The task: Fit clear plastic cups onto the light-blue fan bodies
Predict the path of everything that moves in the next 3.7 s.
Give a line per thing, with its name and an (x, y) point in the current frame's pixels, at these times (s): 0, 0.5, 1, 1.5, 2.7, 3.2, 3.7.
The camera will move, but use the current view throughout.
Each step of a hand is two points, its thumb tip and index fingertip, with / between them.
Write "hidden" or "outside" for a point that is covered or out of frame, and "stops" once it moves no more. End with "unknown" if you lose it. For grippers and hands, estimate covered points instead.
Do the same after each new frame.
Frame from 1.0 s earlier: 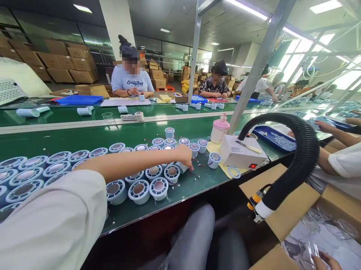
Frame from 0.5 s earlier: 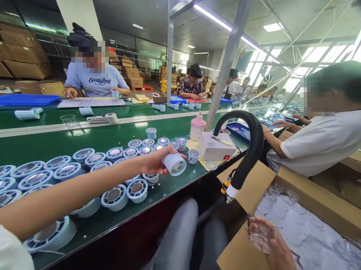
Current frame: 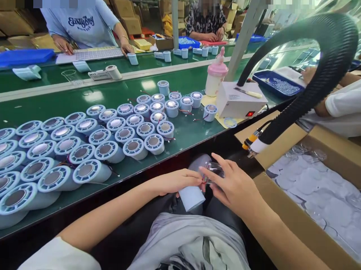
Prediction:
light-blue fan body: (192, 197) (198, 179) (197, 180) (199, 186) (245, 164) (233, 184) (228, 187)
clear plastic cup: (212, 173) (209, 180) (205, 182) (206, 187) (252, 168) (239, 187) (234, 189)
left hand: (207, 182)/(205, 192) (206, 202)/(209, 174) (204, 200)/(209, 169) (202, 212)/(212, 174) (233, 176)/(236, 153) (213, 212)/(232, 176) (214, 215)/(230, 178)
right hand: (217, 182)/(202, 171) (212, 177)/(213, 191) (212, 198)/(208, 183) (214, 203)/(213, 184) (243, 180)/(243, 170) (234, 203)/(233, 185) (239, 183)/(228, 189)

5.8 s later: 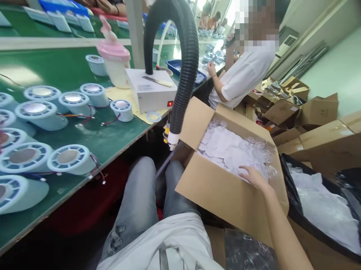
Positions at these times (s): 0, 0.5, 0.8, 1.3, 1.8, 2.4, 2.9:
light-blue fan body: (71, 160) (71, 160) (77, 172) (122, 248) (137, 215) (143, 217) (145, 223)
clear plastic cup: hidden hidden hidden (144, 198) (145, 216) (149, 217) (152, 222)

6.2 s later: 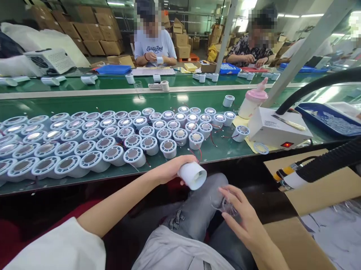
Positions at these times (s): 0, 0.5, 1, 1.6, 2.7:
clear plastic cup: (227, 204) (230, 203) (233, 202) (234, 209) (236, 213)
light-blue fan body: (192, 175) (210, 203) (221, 198) (225, 204) (228, 209)
left hand: (198, 155)/(196, 170) (225, 206)/(219, 205) (223, 224)/(228, 190) (224, 229)/(229, 189) (219, 235)/(234, 196)
right hand: (226, 212)/(218, 192) (229, 214)/(224, 211) (236, 199)/(243, 216) (234, 223)/(233, 204) (238, 197)/(232, 205)

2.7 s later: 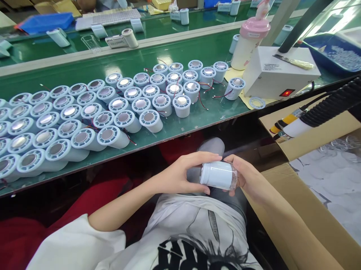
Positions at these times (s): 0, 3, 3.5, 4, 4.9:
clear plastic cup: (226, 177) (168, 47) stops
light-blue fan body: (217, 175) (168, 44) stops
light-blue fan body: hidden (168, 119) (192, 170) (201, 160) (211, 165)
clear plastic cup: hidden hidden (215, 149) (224, 157) (220, 166)
left hand: (210, 198)/(224, 160) (178, 128)/(169, 118) (205, 160)/(201, 162) (211, 179)/(211, 150) (209, 183)/(217, 147)

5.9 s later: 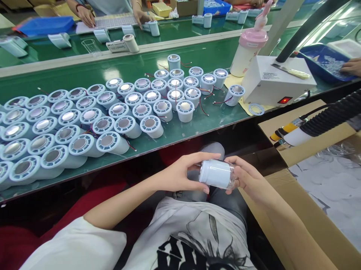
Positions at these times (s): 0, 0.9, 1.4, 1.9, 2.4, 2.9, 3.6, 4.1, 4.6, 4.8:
light-blue fan body: (215, 174) (24, 115) (31, 127) (31, 127) (31, 127) hidden hidden hidden hidden hidden
clear plastic cup: (226, 175) (238, 170) (232, 176) (225, 181) (200, 174) (204, 178) (208, 177) (212, 181) stops
light-blue fan body: hidden (148, 130) (158, 148) (170, 168) (182, 190) (194, 174) (201, 174) (204, 178) stops
left hand: (212, 197)/(223, 157) (45, 113)/(29, 106) unknown
right hand: (231, 165)/(224, 165) (252, 168)/(239, 165) unknown

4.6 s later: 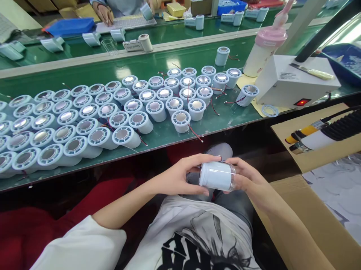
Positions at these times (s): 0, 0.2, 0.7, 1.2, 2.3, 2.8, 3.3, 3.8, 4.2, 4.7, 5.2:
clear plastic cup: (226, 178) (226, 178) (228, 180) (224, 173) hidden hidden (169, 56) stops
light-blue fan body: (216, 176) (216, 177) (218, 179) (216, 171) hidden hidden (169, 53) stops
light-blue fan body: (181, 121) (181, 121) (181, 121) (181, 121) (181, 121) (181, 121) (183, 124) (201, 172) (211, 168) (215, 169) (216, 171)
clear plastic cup: hidden hidden hidden hidden hidden hidden (257, 176) (221, 158) (222, 170) (225, 171) (226, 172)
left hand: (211, 199)/(222, 159) (212, 199)/(223, 161) (210, 202)/(226, 167) (215, 188)/(219, 156) unknown
right hand: (230, 174)/(223, 166) (231, 169)/(223, 170) (229, 160)/(223, 190) (230, 177)/(231, 161) outside/(360, 187) unknown

